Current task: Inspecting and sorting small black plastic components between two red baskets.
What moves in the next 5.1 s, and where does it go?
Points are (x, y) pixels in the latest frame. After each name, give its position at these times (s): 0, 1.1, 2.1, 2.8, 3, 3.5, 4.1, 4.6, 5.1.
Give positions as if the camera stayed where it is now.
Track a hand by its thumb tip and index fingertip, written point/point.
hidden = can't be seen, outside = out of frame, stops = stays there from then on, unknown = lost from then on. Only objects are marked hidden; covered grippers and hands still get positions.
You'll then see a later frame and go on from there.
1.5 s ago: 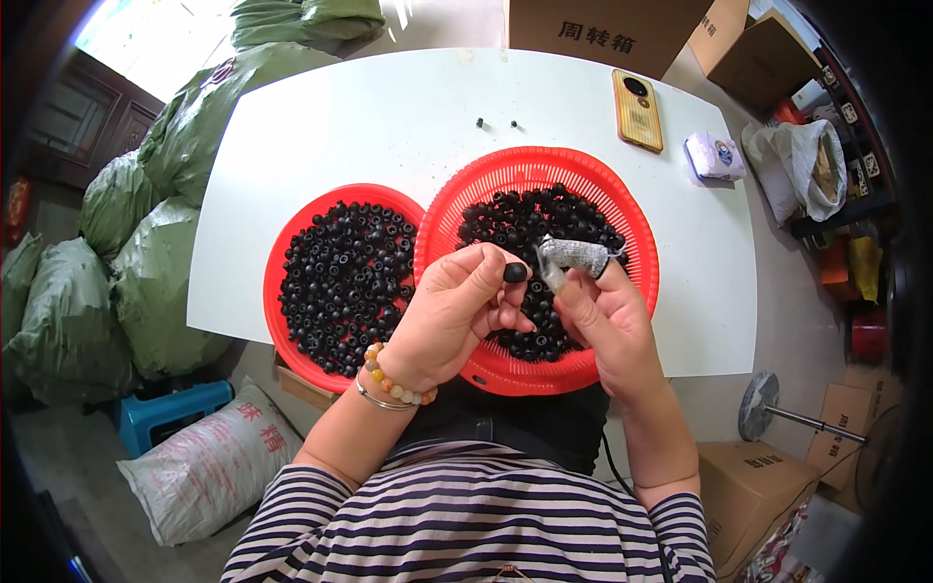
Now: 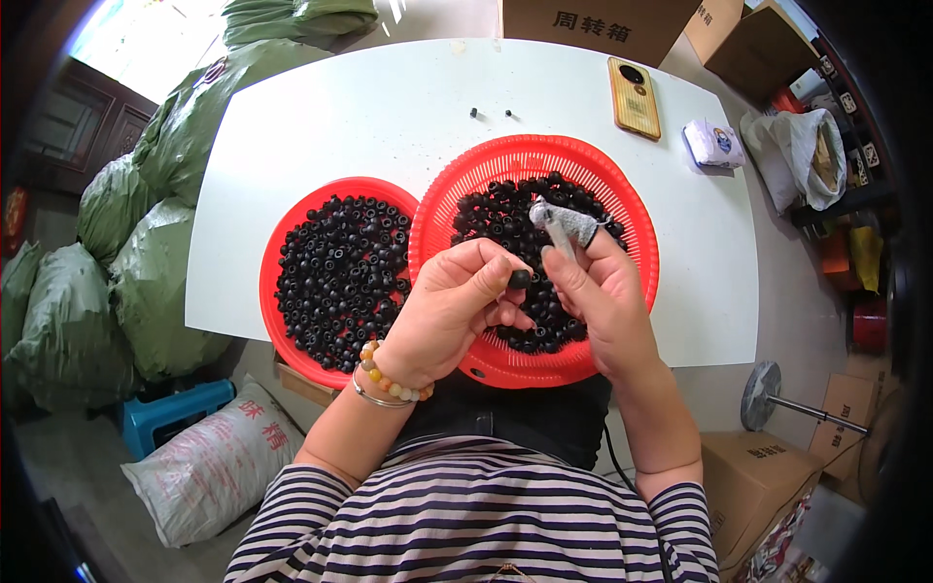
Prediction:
small trimming knife with taped handle: (561, 240) (579, 254) (550, 287) (546, 290) (546, 287) (545, 271) (544, 285) stops
left hand: (501, 259)/(517, 272) (465, 282)/(469, 284) (496, 245)/(512, 226) (504, 256)/(519, 237) (506, 258)/(518, 236) (503, 244)/(517, 227) (486, 238)/(504, 245) (491, 238)/(506, 247) (484, 231)/(502, 250)
right hand: (551, 261)/(540, 232) (573, 267)/(561, 240) (554, 302)/(540, 263) (541, 308)/(538, 262) (543, 303)/(537, 257) (545, 288)/(534, 245) (540, 305)/(534, 254) stops

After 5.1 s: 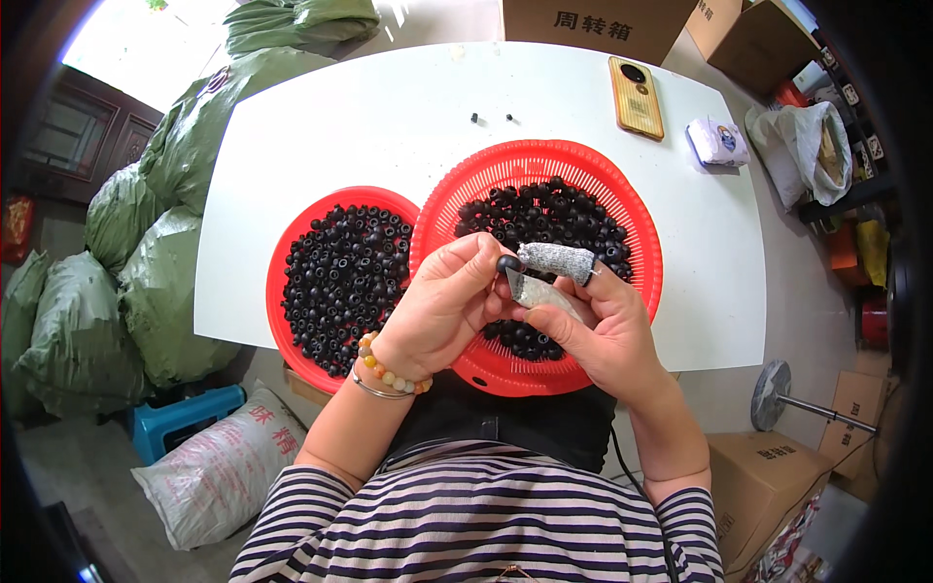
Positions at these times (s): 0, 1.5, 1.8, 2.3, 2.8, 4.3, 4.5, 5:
small trimming knife with taped handle: (542, 294) (571, 264) (569, 265) (575, 263) (574, 264) (545, 295) (546, 293) (553, 290)
left hand: (483, 240)/(501, 260) (349, 237)/(357, 257) (400, 262)/(395, 254) (472, 321)/(474, 308) (514, 272)/(525, 271) (501, 260)/(504, 255) (507, 260)/(507, 253) (491, 243)/(510, 240)
right hand: (539, 315)/(532, 263) (574, 278)/(563, 252) (574, 277)/(562, 253) (579, 274)/(566, 252) (580, 272)/(565, 253) (544, 311)/(534, 271) (544, 307)/(533, 270) (560, 308)/(546, 266)

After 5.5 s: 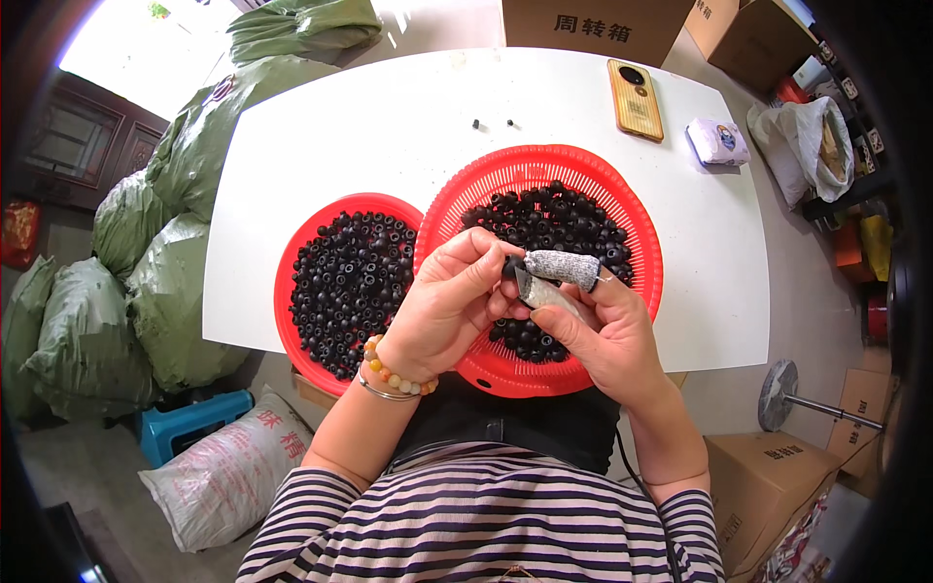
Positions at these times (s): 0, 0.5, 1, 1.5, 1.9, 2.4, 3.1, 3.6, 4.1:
small trimming knife with taped handle: (547, 294) (546, 295) (549, 292) (547, 294) (546, 284) (544, 249) (577, 257) stops
small black plastic cap: (512, 267) (511, 266) (507, 255) (511, 270) (513, 275) (517, 286) hidden hidden hidden
left hand: (489, 246)/(508, 254) (488, 244)/(510, 253) (482, 231)/(513, 250) (488, 241)/(514, 263) (492, 244)/(516, 265) (496, 248)/(518, 283) (370, 254)/(366, 257) (494, 330)/(488, 326) (507, 297)/(514, 281)
right hand: (547, 316)/(537, 269) (547, 315)/(535, 270) (551, 307)/(538, 263) (552, 313)/(536, 264) (560, 293)/(538, 266) (539, 265)/(531, 239) (570, 269)/(560, 242) (575, 273)/(566, 246) (578, 280)/(565, 256)

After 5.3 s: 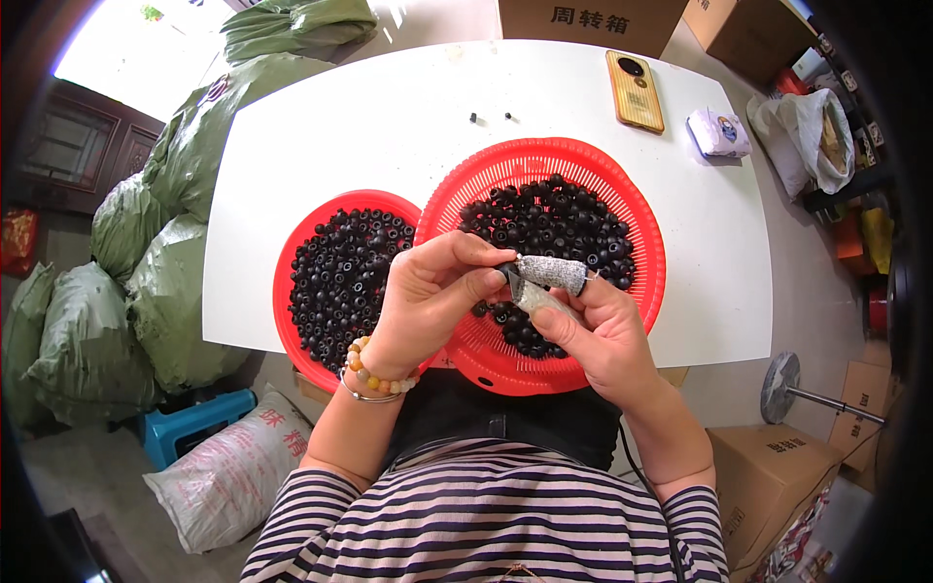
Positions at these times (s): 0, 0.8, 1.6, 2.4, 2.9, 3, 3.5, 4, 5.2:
small black plastic cap: (506, 273) (491, 260) (502, 264) (503, 259) (505, 260) (506, 262) (505, 259) (505, 262) (500, 266)
left hand: (498, 274)/(508, 260) (480, 257)/(486, 245) (491, 264)/(493, 255) (489, 258)/(493, 246) (492, 262)/(495, 249) (495, 264)/(497, 249) (493, 259)/(498, 248) (491, 256)/(500, 246) (484, 243)/(493, 252)

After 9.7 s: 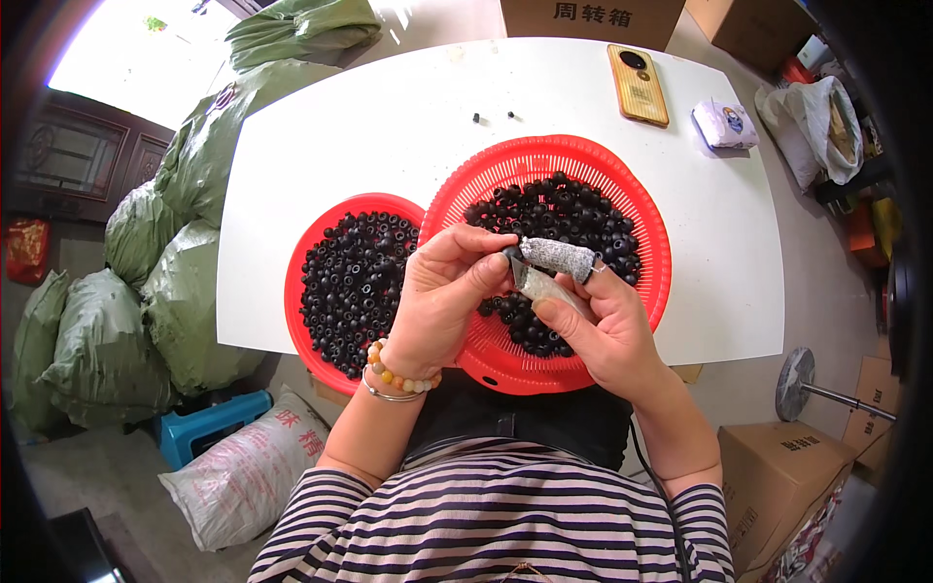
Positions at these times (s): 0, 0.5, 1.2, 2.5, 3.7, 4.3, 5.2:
small trimming knife with taped handle: (544, 289) (543, 285) (573, 251) (545, 252) (587, 224) (555, 197) (529, 233)
small black plastic cap: (512, 255) (511, 253) (503, 251) (520, 235) (510, 225) (502, 222) (500, 217)
left hand: (499, 257)/(508, 236) (500, 255)/(508, 235) (486, 247)/(505, 233) (501, 235)/(512, 223) (492, 222)/(510, 211) (491, 220)/(506, 211) (483, 212)/(503, 202)
right hand: (547, 305)/(537, 258) (545, 296)/(533, 256) (585, 269)/(567, 238) (550, 261)/(546, 229) (546, 229)/(550, 217) (522, 206)/(525, 204) (531, 244)/(523, 218)

